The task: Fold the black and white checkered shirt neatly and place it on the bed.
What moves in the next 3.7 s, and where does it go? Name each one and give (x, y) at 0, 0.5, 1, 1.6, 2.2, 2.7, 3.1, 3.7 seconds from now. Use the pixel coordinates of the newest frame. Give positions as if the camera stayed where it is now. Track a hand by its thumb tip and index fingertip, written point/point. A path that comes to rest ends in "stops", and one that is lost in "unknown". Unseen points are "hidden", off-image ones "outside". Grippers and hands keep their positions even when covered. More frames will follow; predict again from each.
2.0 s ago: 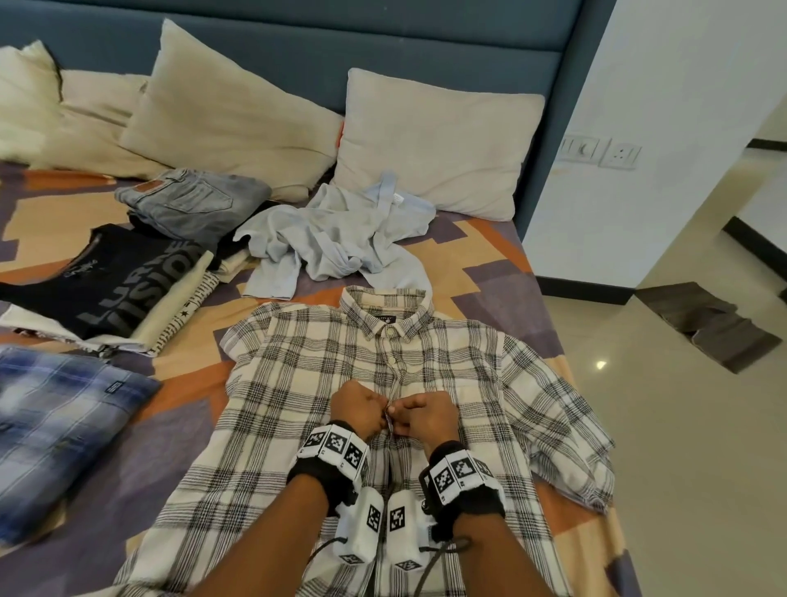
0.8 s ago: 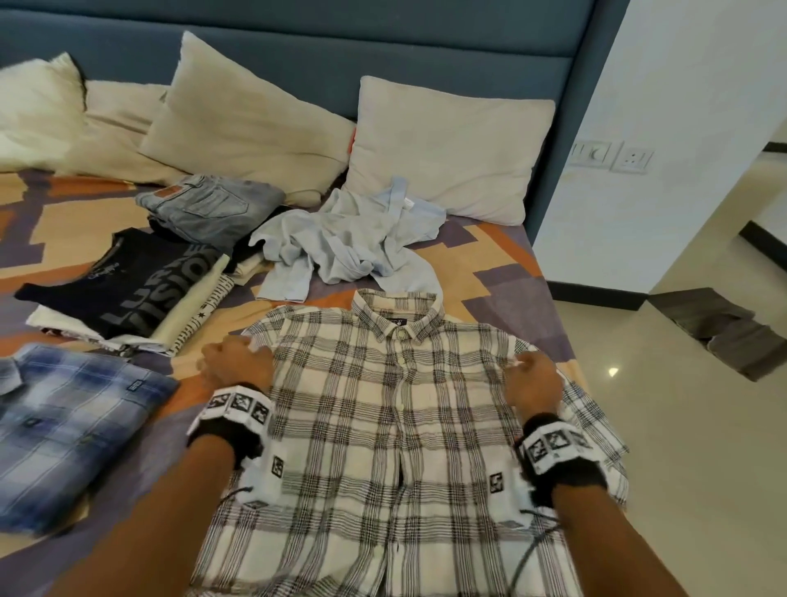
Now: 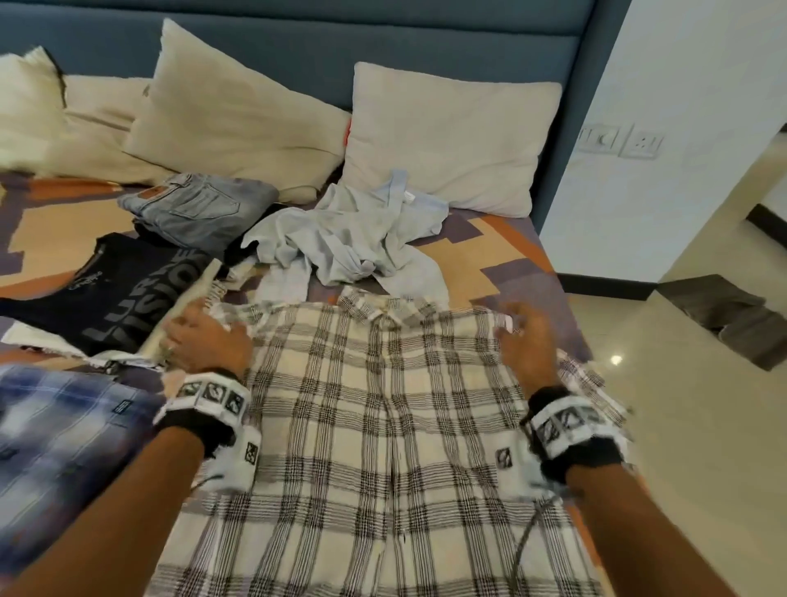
black and white checkered shirt: (387, 455) (386, 485) (386, 512) (388, 527) (380, 521) (386, 515) (381, 539) outside
left hand: (238, 326)/(202, 314) (368, 527)/(384, 515) (367, 549)/(364, 591) (386, 555)/outside (396, 539)/(386, 581) (375, 546)/(380, 571) (371, 581)/(360, 589) outside
right hand: (499, 328)/(498, 311) (383, 516)/(419, 487) (413, 548)/(415, 558) (404, 561)/(395, 588) (390, 577)/(391, 573) (398, 557)/(396, 586) outside outside

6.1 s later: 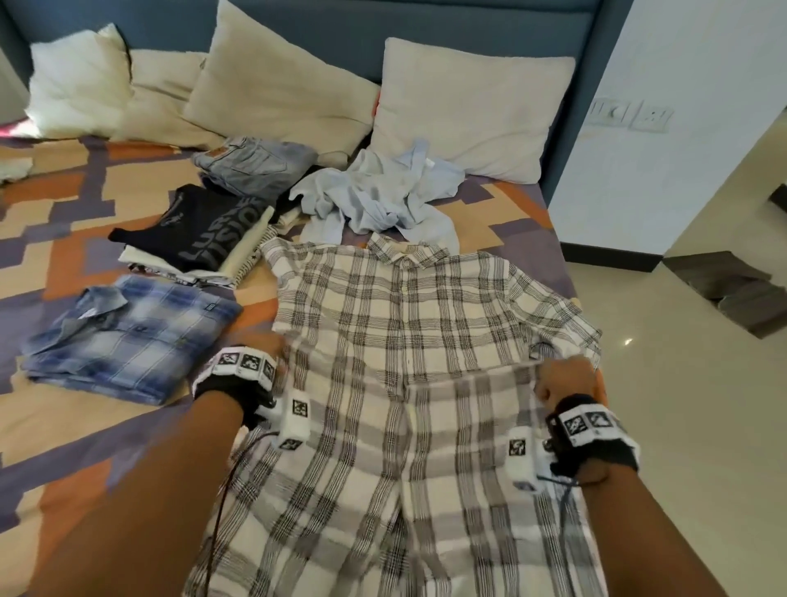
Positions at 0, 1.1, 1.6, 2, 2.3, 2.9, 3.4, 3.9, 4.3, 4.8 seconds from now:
left hand: (287, 335)/(280, 332) (409, 443)/(402, 460) (407, 446)/(411, 461) (413, 443)/(412, 456) (413, 445)/(404, 450) (409, 454)/(403, 440) (397, 451)/(403, 442) (414, 449)/(392, 423) (312, 323)/(290, 320) (250, 358)/(249, 322)
right hand: (536, 366)/(531, 371) (420, 462)/(411, 478) (413, 459)/(405, 465) (413, 459)/(401, 455) (418, 457)/(401, 452) (423, 454)/(413, 450) (423, 457)/(409, 462) (429, 448)/(429, 457) (518, 333)/(542, 337) (558, 379)/(571, 361)

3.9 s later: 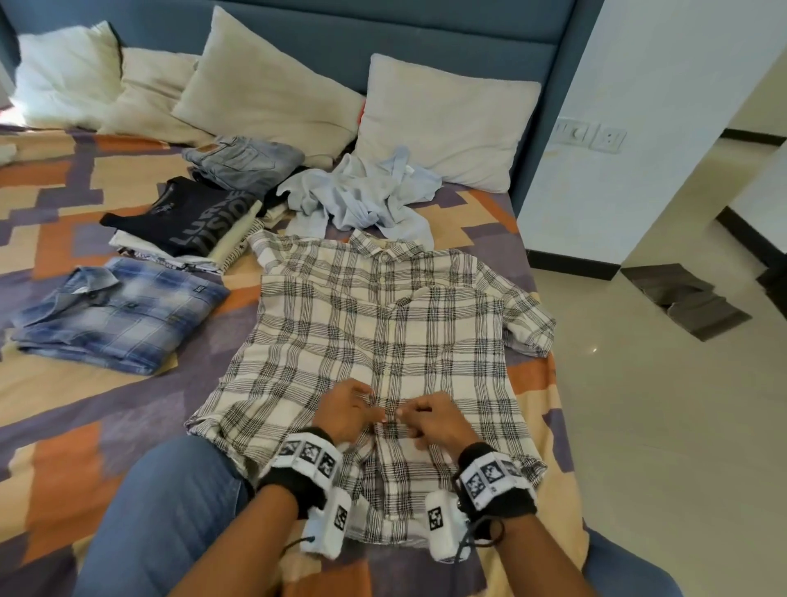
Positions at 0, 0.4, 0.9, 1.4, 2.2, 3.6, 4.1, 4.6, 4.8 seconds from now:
black and white checkered shirt: (384, 357) (388, 352) (381, 366) (385, 391) (381, 360) (404, 205) (444, 297) (398, 268) (424, 264)
left hand: (386, 413)/(367, 393) (296, 303)/(276, 301) (239, 329)/(239, 299) (370, 392)/(375, 352) (324, 288)/(314, 254) (252, 19)/(246, 31) (487, 195)/(465, 119) (298, 156)/(329, 137) (415, 213)/(377, 119)
right hand: (399, 412)/(399, 420) (479, 314)/(501, 320) (509, 349)/(522, 336) (431, 422)/(438, 382) (437, 294)/(454, 274) (560, 135)/(604, 149) (461, 135)/(466, 122) (582, 223)/(573, 221) (568, 90)/(556, 84)

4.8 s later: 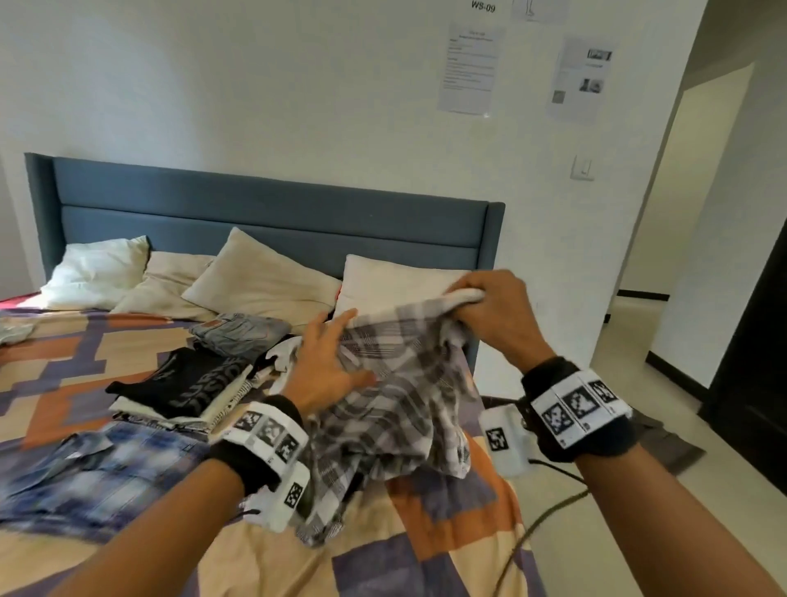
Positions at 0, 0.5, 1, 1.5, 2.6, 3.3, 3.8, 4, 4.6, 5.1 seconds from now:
black and white checkered shirt: (387, 406) (331, 433) (239, 421) (239, 426) (243, 453) (252, 451) (271, 479) (287, 479) (363, 331) (394, 306)
left hand: (380, 373)/(354, 317) (324, 317)/(320, 305) (225, 236)/(205, 224) (193, 219)/(164, 209) (171, 272)/(129, 283) (140, 299)/(113, 310) (213, 348)/(148, 317) (225, 474)/(220, 413) (291, 230)/(302, 239) (243, 328)/(260, 300)
right hand: (455, 308)/(448, 306) (397, 403)/(399, 392) (267, 531)/(282, 527) (317, 460)/(320, 452) (378, 546)/(381, 540) (453, 444)/(449, 434) (459, 445)/(455, 435) (493, 411)/(500, 410) (462, 273)/(464, 291) (521, 355)/(516, 334)

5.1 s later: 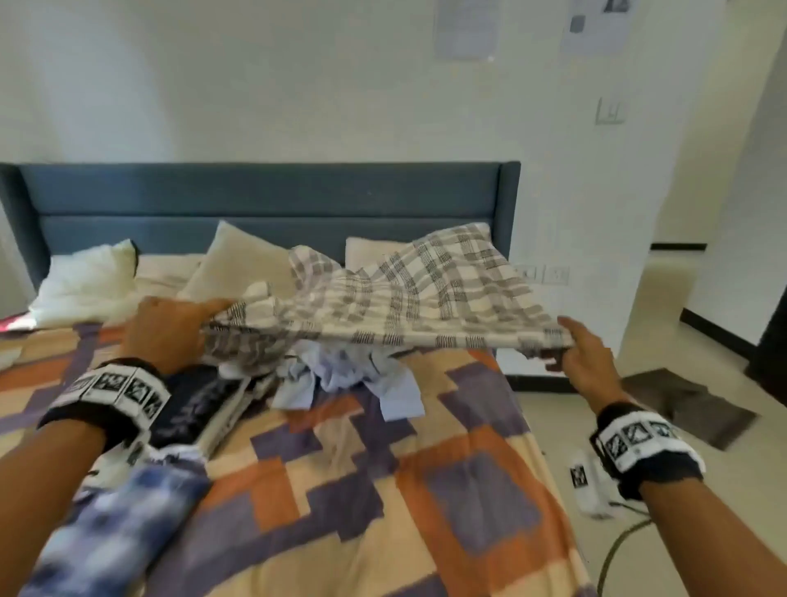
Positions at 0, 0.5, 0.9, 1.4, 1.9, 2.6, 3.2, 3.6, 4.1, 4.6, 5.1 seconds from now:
black and white checkered shirt: (400, 302) (376, 511) (380, 525) (374, 520) (370, 515) (369, 518) (370, 520) (370, 520) (368, 483) (371, 481) (366, 527)
left hand: (213, 353)/(231, 315) outside outside outside (308, 583)/(315, 583) (158, 536)/(138, 557) (307, 569)/(289, 541) (375, 510)/(366, 504) (383, 463)/(370, 431) (383, 460)/(372, 438) outside
right hand: (565, 352)/(555, 324) outside/(586, 584) outside outside outside/(581, 591) outside/(423, 552) outside (515, 482)/(515, 488) (479, 395)/(495, 383) (490, 396)/(500, 390) outside/(535, 581)

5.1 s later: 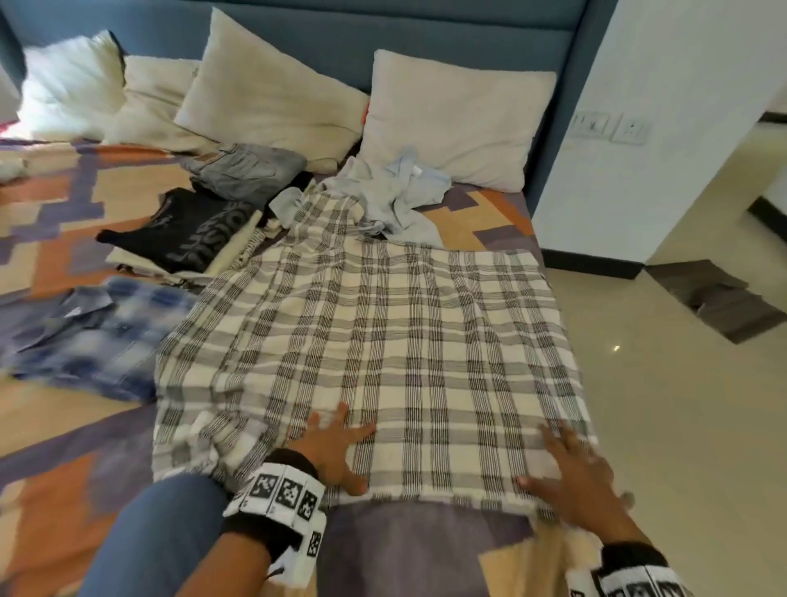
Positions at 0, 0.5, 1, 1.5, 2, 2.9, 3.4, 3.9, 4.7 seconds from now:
black and white checkered shirt: (375, 363) (379, 353) (382, 329) (393, 311) (374, 314) (382, 317) (393, 345) (384, 350) (380, 330)
left hand: (358, 491)/(372, 423) (295, 466)/(300, 456) (254, 366)/(255, 341) (295, 274)/(321, 244) (397, 403)/(392, 359) (264, 340)/(269, 351) (219, 382)/(221, 391) (193, 407)/(165, 410) (204, 413)/(168, 405)
right hand: (508, 483)/(530, 425) (531, 493)/(523, 483) (579, 414)/(583, 411) (552, 322)/(560, 322) (482, 402)/(483, 369) (534, 377)/(532, 381) (594, 453)/(597, 454) (462, 391)/(457, 382) (277, 337)/(287, 319)

